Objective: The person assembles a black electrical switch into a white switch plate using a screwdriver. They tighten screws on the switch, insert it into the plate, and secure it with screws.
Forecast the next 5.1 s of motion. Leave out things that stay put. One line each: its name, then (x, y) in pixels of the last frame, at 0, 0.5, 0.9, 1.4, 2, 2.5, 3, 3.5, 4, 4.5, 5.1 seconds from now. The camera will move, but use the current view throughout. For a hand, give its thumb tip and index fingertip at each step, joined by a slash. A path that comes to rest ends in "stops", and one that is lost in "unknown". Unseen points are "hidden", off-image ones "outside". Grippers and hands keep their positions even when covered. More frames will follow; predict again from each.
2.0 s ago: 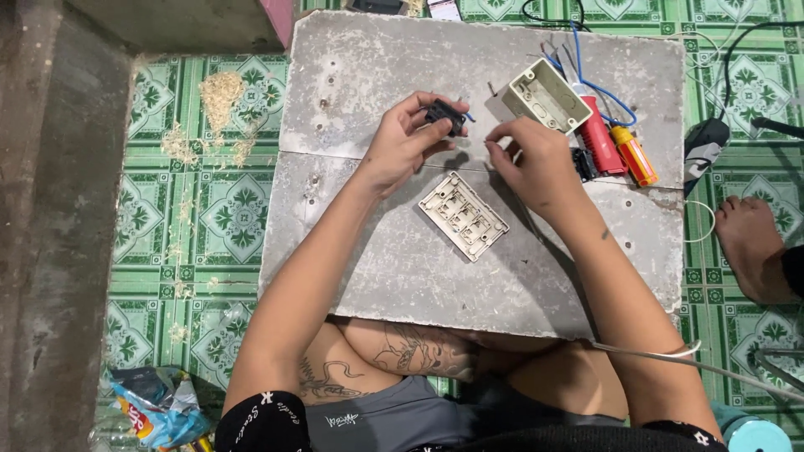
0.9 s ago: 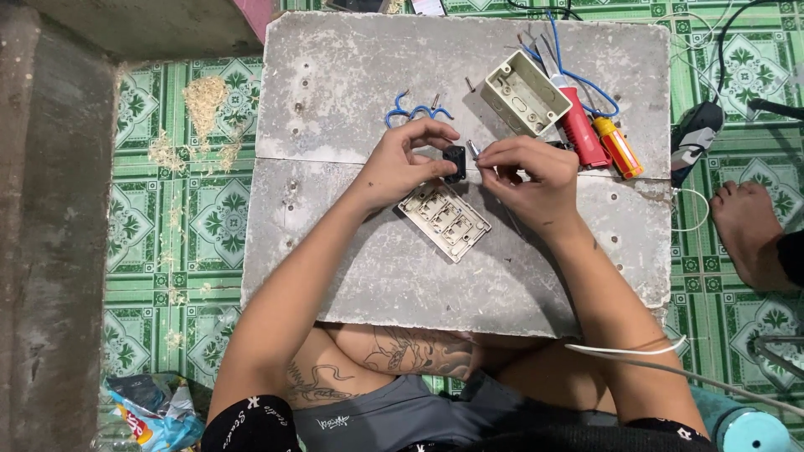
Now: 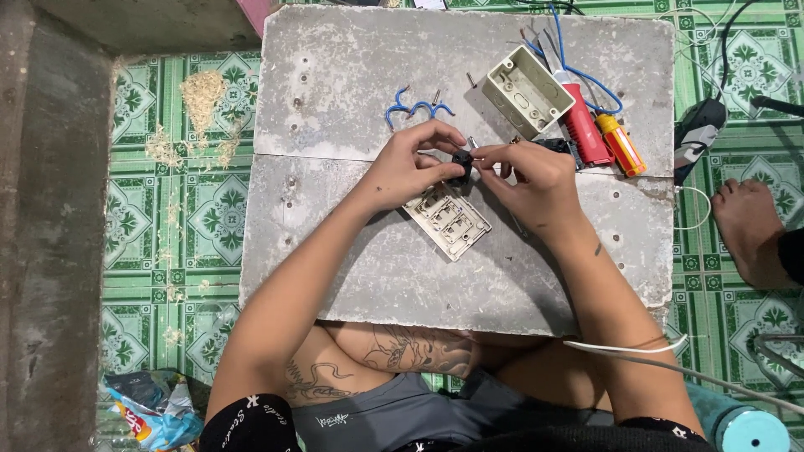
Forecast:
black switch module: (461, 164) (450, 152) (452, 154) (456, 157) (464, 168) (464, 170) (464, 167) (462, 165) (454, 160) (446, 137) (447, 138)
left hand: (458, 168)/(460, 139) (448, 149)/(449, 122) (451, 155)/(455, 130) (450, 160)/(454, 134) (463, 172)/(458, 152) (464, 176)/(456, 157) (463, 174)/(455, 154) (463, 177)/(454, 155) (450, 158)/(450, 143) (442, 131)/(438, 115) (442, 133)/(437, 116)
right hand: (483, 159)/(485, 165) (496, 163)/(494, 157) (485, 170)/(483, 167) (492, 151)/(484, 154) (484, 154)/(474, 159) (480, 158)/(474, 163) (478, 158)/(474, 158) (475, 163)/(470, 155) (489, 154)/(482, 142) (539, 140)/(531, 133) (513, 151)/(516, 146)

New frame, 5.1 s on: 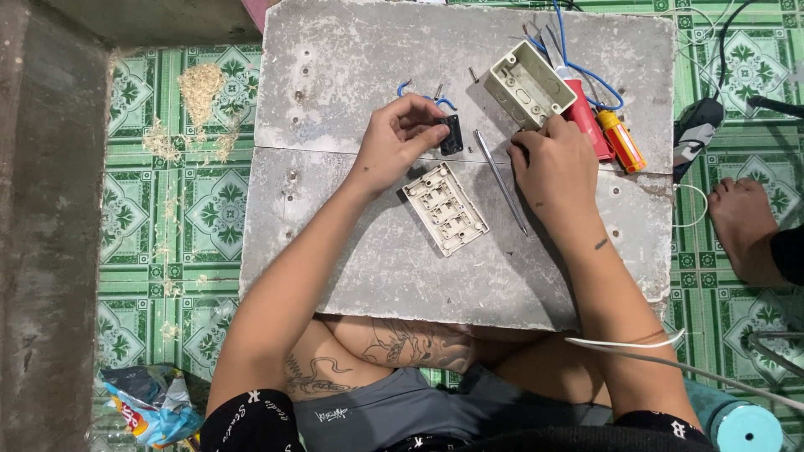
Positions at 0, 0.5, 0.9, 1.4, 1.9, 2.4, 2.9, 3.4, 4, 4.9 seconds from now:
black switch module: (450, 134) (453, 141) (464, 158) (465, 163) (466, 167) (465, 170) (464, 159) (458, 157) (455, 153) (422, 110)
left hand: (445, 130)/(441, 112) (449, 136)/(446, 119) (462, 162)/(458, 139) (464, 170)/(460, 146) (466, 174)/(465, 154) (465, 177)/(465, 156) (459, 160)/(459, 140) (453, 153)/(456, 136) (450, 147)/(455, 128) (412, 120)/(399, 68)
right hand: (516, 148)/(518, 144) (518, 152)/(521, 148) (490, 152)/(485, 149) (481, 154)/(476, 156) (484, 159)/(480, 159) (483, 161)/(478, 162) (507, 145)/(502, 143) (500, 163)/(496, 152) (494, 170)/(491, 157) (460, 157)/(459, 147)

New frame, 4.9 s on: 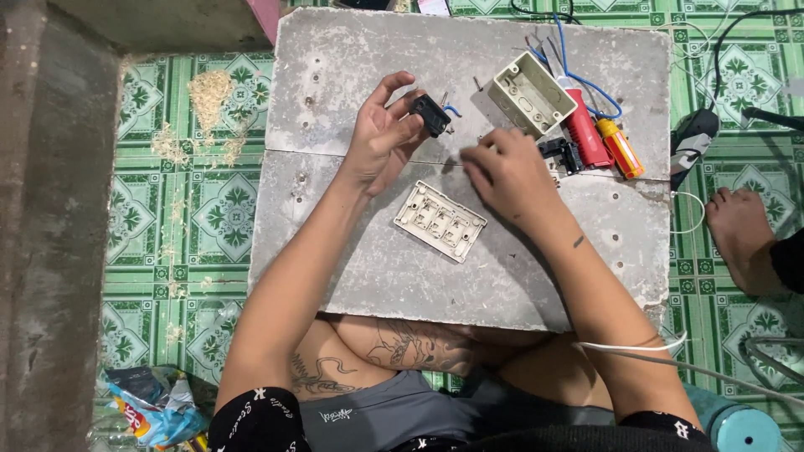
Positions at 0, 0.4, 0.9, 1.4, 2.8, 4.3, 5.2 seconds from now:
black switch module: (430, 116) (429, 122) (451, 151) (461, 158) (456, 163) (463, 170) (463, 170)
left hand: (420, 126)/(408, 75) (420, 125)/(411, 79) (449, 167)/(441, 120) (462, 174)/(461, 128) (458, 174)/(469, 151) (482, 262)/(494, 260) (482, 263)/(489, 257)
right hand: (465, 162)/(464, 153) (452, 136)/(460, 132) (488, 130)/(487, 127) (495, 153)/(493, 159) (549, 233)/(549, 227) (503, 222)/(518, 195) (535, 213)/(535, 196)

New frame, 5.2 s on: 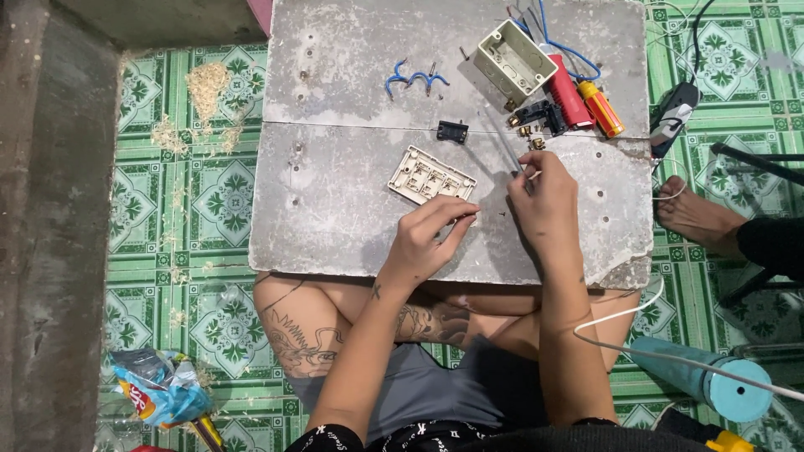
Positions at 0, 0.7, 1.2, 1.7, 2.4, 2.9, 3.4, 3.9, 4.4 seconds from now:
metal screwdriver shaft: (505, 146) (537, 152) (565, 207) (558, 220) (552, 224) (550, 222) (547, 217) (549, 227) (543, 224)
left hand: (473, 216)/(478, 208) (468, 218)/(473, 215) (471, 218)/(477, 217) (467, 216)/(475, 214) (466, 214)/(473, 212) (470, 216)/(475, 215) (472, 217)/(478, 214) (478, 218)/(483, 217) (491, 223)/(498, 213)
right hand: (523, 178)/(523, 162) (528, 207)/(515, 182) (521, 214)/(523, 207) (508, 221)/(512, 214) (499, 218)/(503, 221) (492, 220)/(499, 221) (555, 213)/(538, 211) (545, 222)/(530, 225) (541, 220)/(530, 219)

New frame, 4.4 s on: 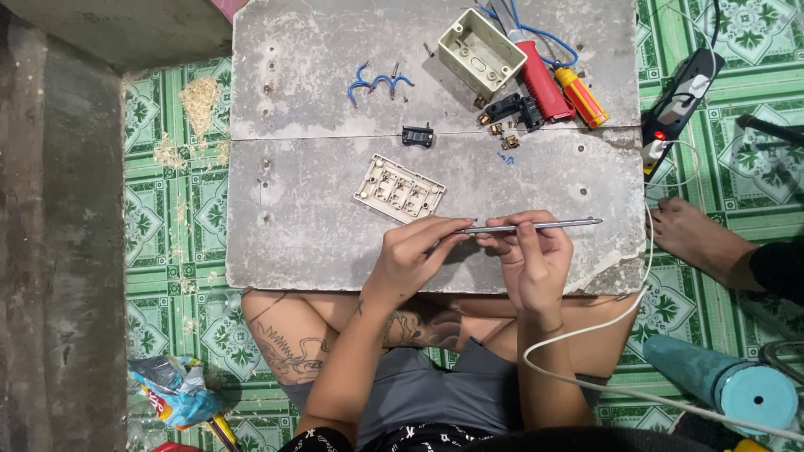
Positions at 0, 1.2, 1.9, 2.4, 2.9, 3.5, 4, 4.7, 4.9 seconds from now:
metal screwdriver shaft: (529, 226) (470, 142) hidden hidden hidden (468, 135) stops
left hand: (462, 234)/(468, 224) (423, 180)/(425, 162) (431, 131)/(437, 96) (432, 116)/(434, 82) (409, 153)/(412, 121) (418, 151)/(416, 131) (428, 147)/(423, 129) stops
right hand: (527, 222)/(516, 220) (476, 150)/(483, 151) (439, 131)/(436, 123) (436, 120)/(432, 112) (442, 115)/(437, 113) (443, 120)/(438, 125) (443, 128)/(437, 131) (444, 132)/(448, 133) (443, 137)/(445, 139)

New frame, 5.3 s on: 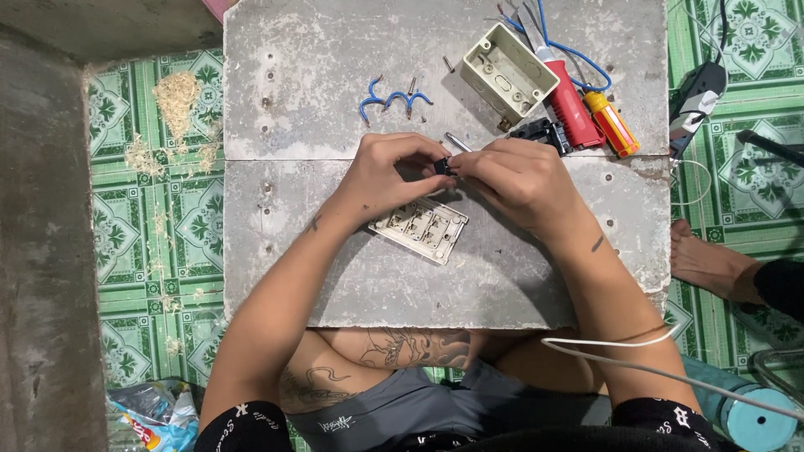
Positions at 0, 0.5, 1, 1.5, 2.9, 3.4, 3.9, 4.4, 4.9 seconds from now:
black switch module: (445, 166) (449, 158) (432, 132) (430, 133) (449, 162) stops
metal screwdriver shaft: (491, 171) (491, 171) (492, 174) (524, 142) (520, 173) (519, 168) (514, 158) (507, 165) (509, 169)
left hand: (446, 180)/(442, 161) (445, 174)/(438, 150) (428, 147)/(416, 127) (428, 148)/(415, 130) (441, 177)/(435, 157) (442, 180)/(438, 158) stops
right hand: (460, 163)/(459, 175) (494, 130)/(491, 131) (493, 178)/(486, 163) (525, 144)/(519, 141) (514, 170)/(517, 169) (513, 167)/(515, 166) (495, 158)/(507, 152) (487, 176)/(493, 160) (496, 182)/(501, 161)

